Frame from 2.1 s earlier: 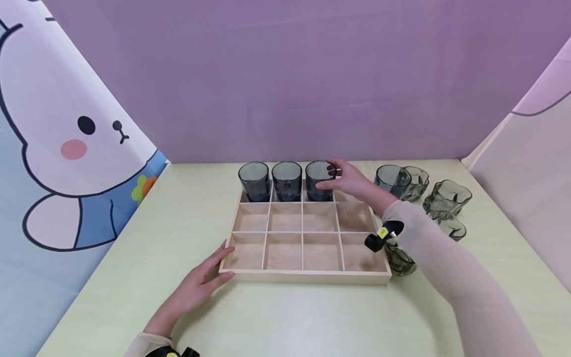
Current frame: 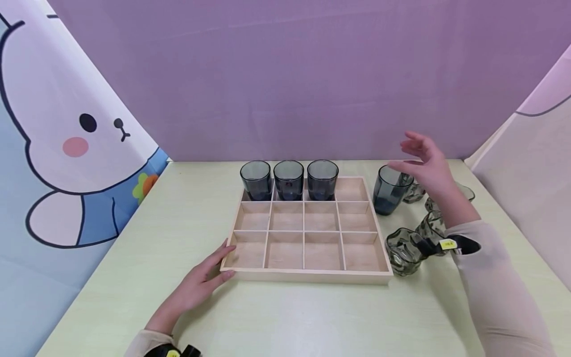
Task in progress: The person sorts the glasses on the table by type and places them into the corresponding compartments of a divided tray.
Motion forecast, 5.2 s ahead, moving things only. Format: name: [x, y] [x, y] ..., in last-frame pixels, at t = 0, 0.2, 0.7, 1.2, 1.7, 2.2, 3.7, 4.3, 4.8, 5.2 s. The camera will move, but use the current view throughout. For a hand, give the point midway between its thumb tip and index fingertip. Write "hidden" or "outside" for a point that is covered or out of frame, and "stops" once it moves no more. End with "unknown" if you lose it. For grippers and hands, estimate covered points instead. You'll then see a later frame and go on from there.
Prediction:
tall blue-gray glass: [391, 189] [391, 189] [391, 189] [391, 189] [392, 190] [395, 184] [380, 167] [363, 171] [360, 176] [357, 179]
right hand: [396, 147] [402, 149] [399, 169] [394, 177] [392, 179] [395, 173] [382, 153] [363, 158] [358, 165] [356, 171]

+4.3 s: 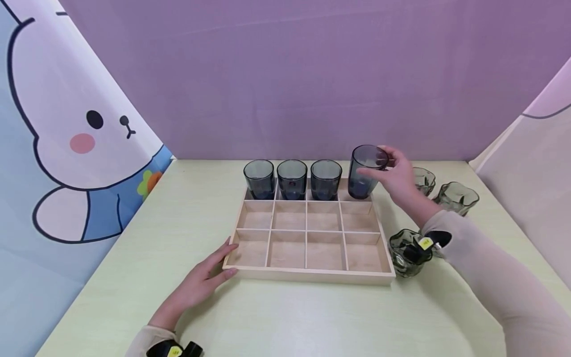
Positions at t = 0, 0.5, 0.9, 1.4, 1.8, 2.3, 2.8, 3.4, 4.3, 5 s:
tall blue-gray glass: [367, 172] [363, 176] [360, 179] stops
right hand: [367, 159] [362, 165] [360, 171] [360, 172] [362, 171] [375, 169] [387, 181] [397, 224] [409, 249] [411, 243]

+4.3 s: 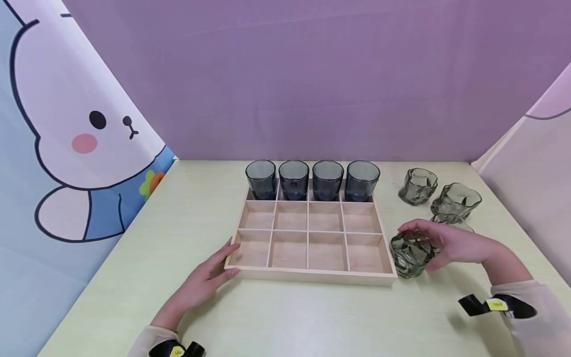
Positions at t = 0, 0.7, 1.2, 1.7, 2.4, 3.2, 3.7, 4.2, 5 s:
short wavy smoky-green glass: [412, 253] [413, 249] [415, 239] [401, 229] [359, 218] [319, 220] [294, 219] [272, 213] [258, 207]
right hand: [412, 250] [414, 245] [416, 233] [400, 222] [359, 209] [318, 212] [291, 212] [270, 206] [253, 200]

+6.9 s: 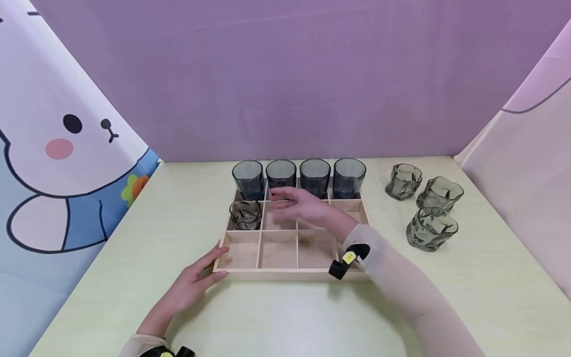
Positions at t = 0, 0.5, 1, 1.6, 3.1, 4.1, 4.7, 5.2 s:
short wavy smoky-green glass: [431, 229] [431, 229] [431, 229] [431, 229] [431, 229] [429, 230] [420, 225] [411, 218]
right hand: [271, 204] [295, 204] [320, 206] [362, 193] [436, 211] [435, 220] [424, 218] [417, 208]

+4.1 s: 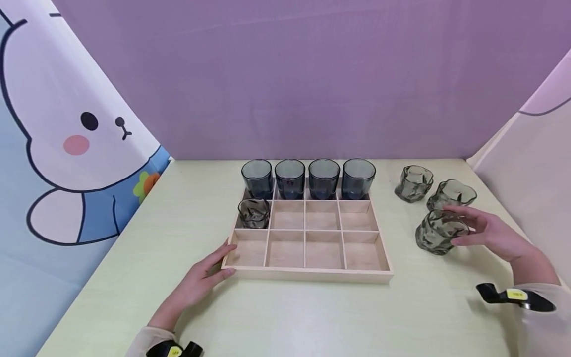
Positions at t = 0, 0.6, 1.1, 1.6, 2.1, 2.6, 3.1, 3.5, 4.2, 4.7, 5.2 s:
short wavy smoky-green glass: [441, 232] [432, 227] [423, 219] [410, 212] [390, 209] [370, 212] [347, 212] [327, 212] [295, 209] [290, 203] [287, 210]
right hand: [446, 224] [435, 220] [428, 211] [414, 204] [394, 202] [370, 203] [348, 203] [329, 201] [295, 199] [289, 194] [285, 204]

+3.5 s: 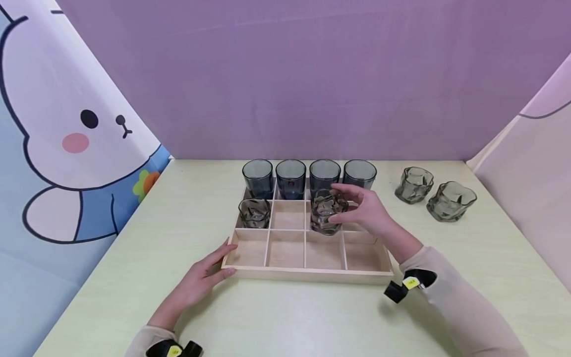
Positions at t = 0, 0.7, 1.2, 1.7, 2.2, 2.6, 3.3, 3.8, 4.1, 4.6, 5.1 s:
short wavy smoky-green glass: [328, 212] [296, 209] [291, 204] [288, 210] stops
right hand: [329, 202] [296, 199] [289, 194] [286, 204] [288, 210] [289, 209] [306, 201] [328, 200] [348, 196] [382, 184] [422, 173]

